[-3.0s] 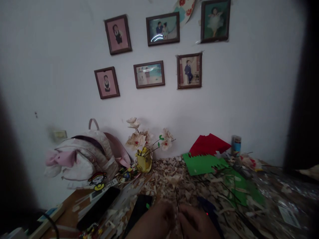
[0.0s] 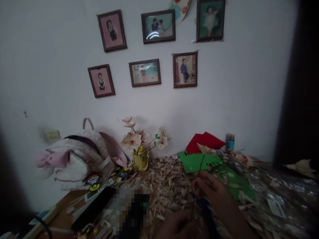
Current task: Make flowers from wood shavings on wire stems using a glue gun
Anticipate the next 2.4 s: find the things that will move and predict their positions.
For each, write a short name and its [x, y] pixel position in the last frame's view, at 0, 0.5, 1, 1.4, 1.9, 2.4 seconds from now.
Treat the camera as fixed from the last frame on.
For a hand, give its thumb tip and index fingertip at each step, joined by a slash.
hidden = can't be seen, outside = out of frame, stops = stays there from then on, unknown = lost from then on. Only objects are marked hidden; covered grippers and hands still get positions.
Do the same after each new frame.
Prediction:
wood-shaving flower with red center on wire stem: [205, 150] [235, 141] [191, 156] [185, 161] [183, 161] [179, 162]
right hand: [199, 176]/[197, 177] [220, 166]/[220, 168] [189, 185]/[189, 189] [181, 192]/[181, 194] [180, 192]/[181, 195] [179, 195]/[179, 198]

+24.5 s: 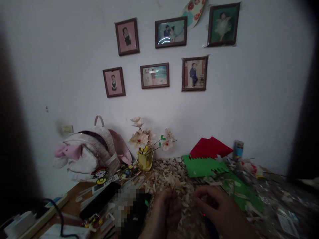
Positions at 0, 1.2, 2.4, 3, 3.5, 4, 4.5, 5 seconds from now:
wood-shaving flower with red center on wire stem: [173, 183] [184, 187] [185, 191] [173, 183] [178, 199] [177, 199] [176, 195] [175, 195]
left hand: [176, 190]/[175, 199] [183, 193]/[180, 201] [183, 191]/[180, 199] [175, 187]/[173, 182] [178, 198]/[175, 199] [173, 194]/[173, 197] [171, 191]/[171, 195] [168, 190]/[170, 194]
right hand: [194, 198]/[193, 202] [190, 191]/[192, 197] [192, 189]/[195, 198] unknown

